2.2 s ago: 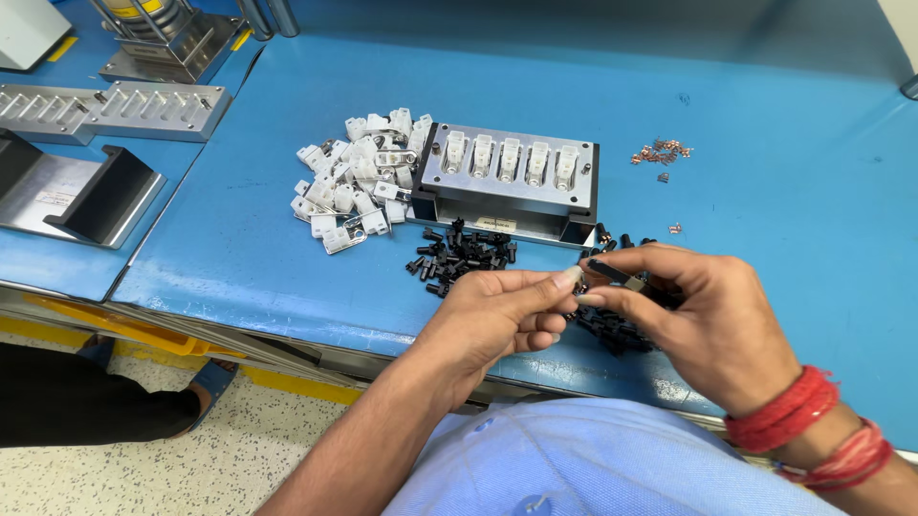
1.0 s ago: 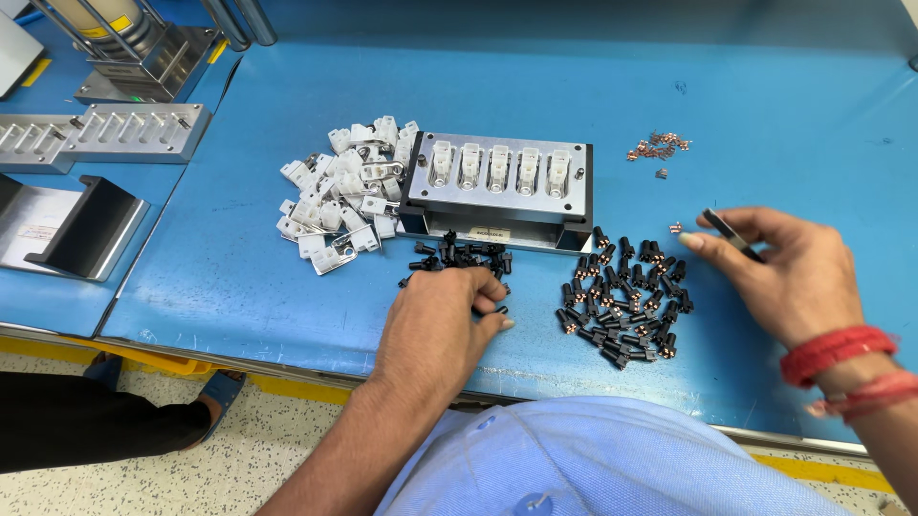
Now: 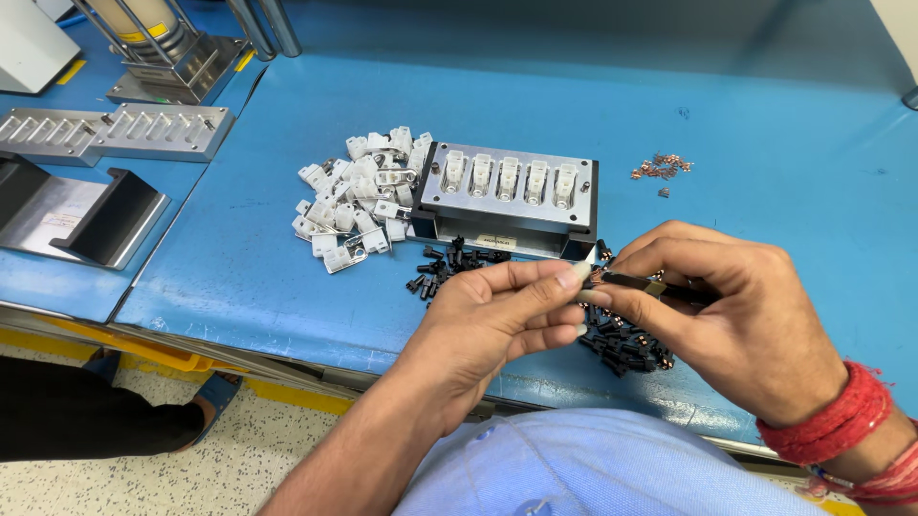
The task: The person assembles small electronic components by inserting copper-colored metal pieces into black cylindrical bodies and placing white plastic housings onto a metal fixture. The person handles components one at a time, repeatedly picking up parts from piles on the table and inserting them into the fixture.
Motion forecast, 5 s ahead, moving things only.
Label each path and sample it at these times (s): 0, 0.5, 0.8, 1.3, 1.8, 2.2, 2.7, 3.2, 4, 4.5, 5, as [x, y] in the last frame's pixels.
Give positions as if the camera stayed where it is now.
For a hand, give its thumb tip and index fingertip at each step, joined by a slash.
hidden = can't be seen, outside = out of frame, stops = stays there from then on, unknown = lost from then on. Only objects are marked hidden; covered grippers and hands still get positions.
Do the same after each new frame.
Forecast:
dark metal tweezers: [653, 288] [639, 336] [638, 360] [717, 252] [698, 188] [625, 278] [598, 344] [692, 236] [724, 172] [691, 225] [678, 231]
black cylindrical body: [587, 282] [580, 334] hidden hidden hidden hidden hidden hidden hidden hidden hidden
black cylindrical body: hidden hidden hidden hidden [527, 269] [549, 295] hidden hidden hidden hidden hidden
left hand: [563, 277]/[572, 280] [568, 323]/[568, 324] [600, 364]/[577, 339] [523, 318]/[516, 292] [542, 279]/[526, 264] [540, 285]/[559, 279] [579, 363]/[575, 331] [539, 300]/[532, 265] [543, 292]/[513, 283] [536, 284]/[508, 279] [535, 282]/[508, 277]
right hand: [608, 300]/[610, 290] [595, 350]/[598, 329] [598, 406]/[577, 361] [679, 268]/[693, 261] [661, 195]/[682, 191] [583, 311]/[588, 293] [573, 399]/[557, 363] [643, 271]/[670, 248] [706, 189]/[725, 177] [645, 259]/[661, 245] [646, 245]/[652, 245]

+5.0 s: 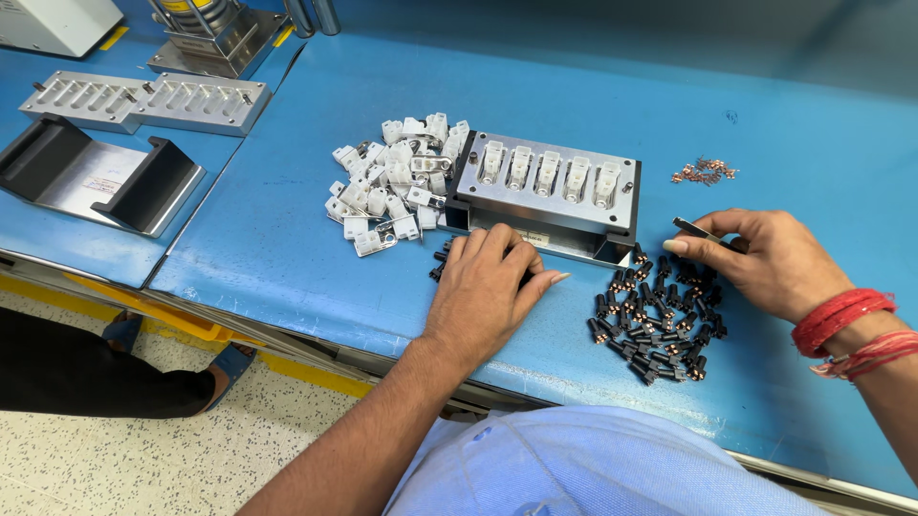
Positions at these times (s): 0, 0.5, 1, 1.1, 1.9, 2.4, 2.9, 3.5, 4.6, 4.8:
dark metal tweezers: [713, 239] [747, 214] [753, 220] [763, 216] [754, 180] [690, 183] [900, 177] [794, 263] [706, 237] [735, 223]
handful of black cylindrical bodies: hidden hidden [523, 294] [524, 288] [518, 325] [513, 354] [520, 375] [516, 374] [539, 371] [533, 371]
left hand: [563, 280]/[534, 273] [563, 281]/[534, 275] [567, 305]/[531, 288] [566, 295]/[530, 291] [560, 196]/[532, 238] [523, 251]/[527, 309] [528, 322]/[567, 340] [563, 307]/[578, 321] [560, 324]/[590, 331] [564, 316]/[584, 322]
right hand: [678, 251]/[683, 251] [720, 213]/[712, 221] [723, 217]/[711, 229] [747, 213]/[747, 220] [715, 193]/[728, 182] [655, 193]/[682, 180] [857, 161]/[851, 169] [749, 272]/[765, 261] [665, 249]/[684, 240] [679, 233]/[709, 235]

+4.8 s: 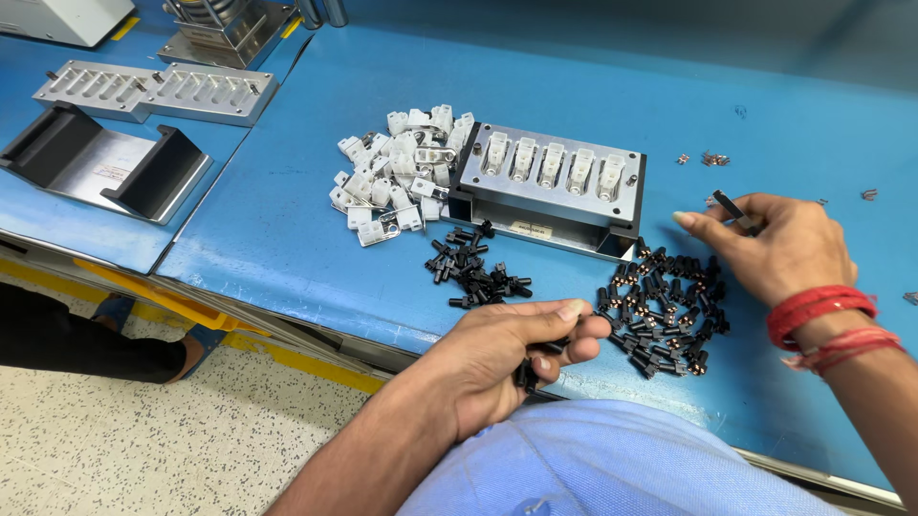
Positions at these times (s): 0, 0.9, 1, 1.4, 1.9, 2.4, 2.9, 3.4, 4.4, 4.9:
dark metal tweezers: [742, 219] [646, 282] [646, 287] [639, 300] [716, 206] [703, 227] [702, 222] [687, 217] [664, 240] [595, 246]
handful of black cylindrical bodies: [534, 364] [521, 364] [521, 364] [532, 373] [501, 312] [504, 324] [501, 315] [501, 314] [510, 312] [516, 321]
left hand: [566, 309]/[587, 316] [573, 301]/[582, 306] [572, 303]/[581, 306] [582, 296]/[587, 331] [503, 239]/[529, 235] [508, 252]/[531, 249] [503, 259]/[517, 260] [496, 266]/[518, 260] [519, 240]/[533, 244] [515, 225]/[541, 250]
right hand: [684, 229]/[715, 232] [608, 304]/[597, 261] [613, 314]/[605, 271] [619, 324]/[608, 305] [673, 224]/[678, 214] [663, 241]/[674, 243] [668, 237]/[669, 231] [658, 222]/[662, 223] [626, 267]/[617, 236] [540, 267]/[547, 236]

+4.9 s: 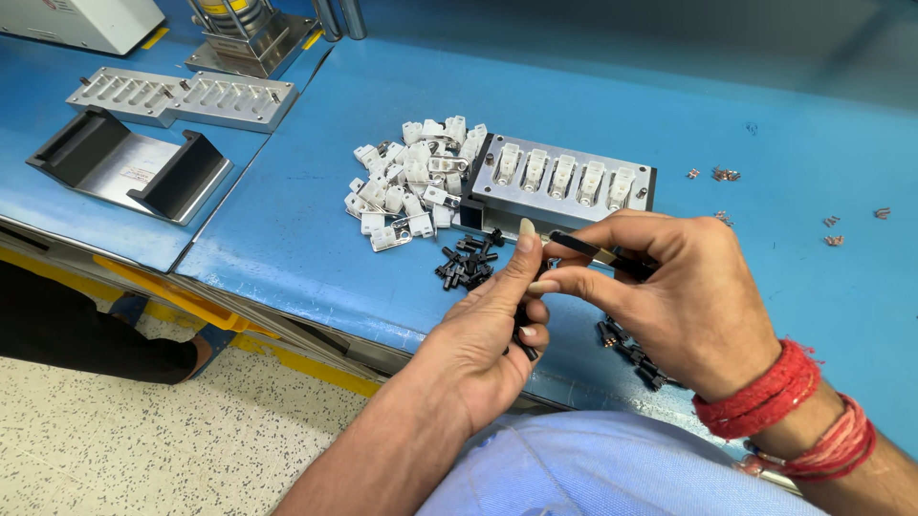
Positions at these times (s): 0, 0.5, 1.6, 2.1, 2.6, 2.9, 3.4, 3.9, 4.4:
dark metal tweezers: [604, 257] [675, 272] [806, 215] [653, 264] [659, 290] [722, 235] [757, 211] [623, 291] [628, 289]
handful of black cylindrical bodies: [524, 330] [536, 360] [527, 346] [530, 356] [542, 374] [541, 368] [534, 364] [529, 362] [517, 357]
left hand: [525, 235]/[549, 260] [561, 296]/[569, 313] [546, 287]/[578, 296] [579, 288]/[592, 298] [585, 298]/[593, 343] [550, 342]/[565, 333] [562, 283]/[583, 318] [536, 302]/[568, 319] [546, 297]/[567, 299]
right hand: [548, 276]/[556, 246] [641, 304]/[641, 271] [746, 211]/[750, 204] [612, 295]/[598, 249] [620, 322]/[607, 299] [684, 253]/[697, 240] [716, 216]/[727, 205] [595, 303]/[581, 285] [584, 305]/[584, 261]

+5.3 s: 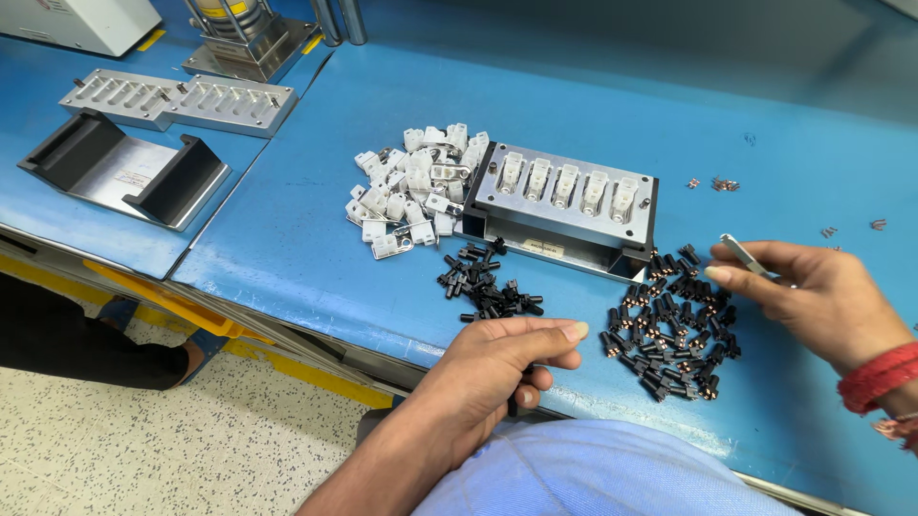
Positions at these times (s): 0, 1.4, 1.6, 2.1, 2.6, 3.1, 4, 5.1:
dark metal tweezers: [755, 267] [722, 269] [658, 279] [626, 319] [785, 246] [759, 252] [656, 317] hidden
left hand: [575, 334]/[578, 344] [563, 311]/[581, 325] [571, 306]/[583, 328] [588, 332]/[572, 374] [534, 339]/[553, 329] [555, 318]/[574, 334] [609, 340]/[583, 376] [516, 295]/[529, 293]
right hand: [724, 278]/[729, 263] [687, 295]/[679, 273] [613, 320]/[608, 282] [595, 369]/[581, 336] [745, 248]/[759, 253] [713, 266]/[714, 250] [616, 371]/[616, 324] [854, 282]/[870, 286]

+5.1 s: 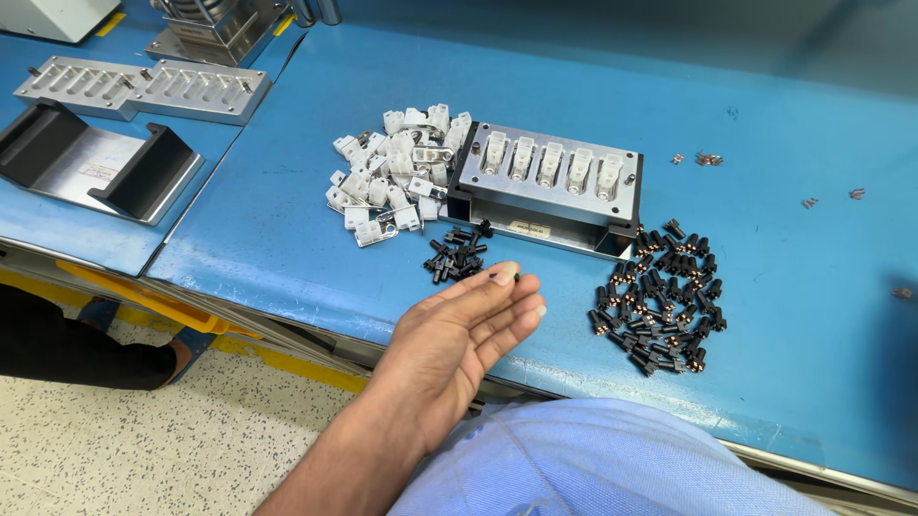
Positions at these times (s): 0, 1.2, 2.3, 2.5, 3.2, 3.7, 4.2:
dark metal tweezers: hidden [628, 313] [761, 353] [774, 352] [801, 192] [648, 250] [670, 350]
black cylindrical body: hidden hidden [517, 288] [515, 283] [548, 265] [579, 248] hidden
left hand: [504, 277]/[517, 275] [577, 335]/[594, 333] [544, 313]/[531, 269] [538, 301]/[526, 274] [566, 271]/[560, 264] [566, 218]/[579, 239] [621, 348]/[600, 318]
right hand: [834, 253]/[849, 255] [578, 357]/[603, 340] [717, 366]/[723, 317] [740, 356]/[736, 321] [756, 197]/[763, 181] [602, 261]/[596, 234] [626, 378]/[621, 339]

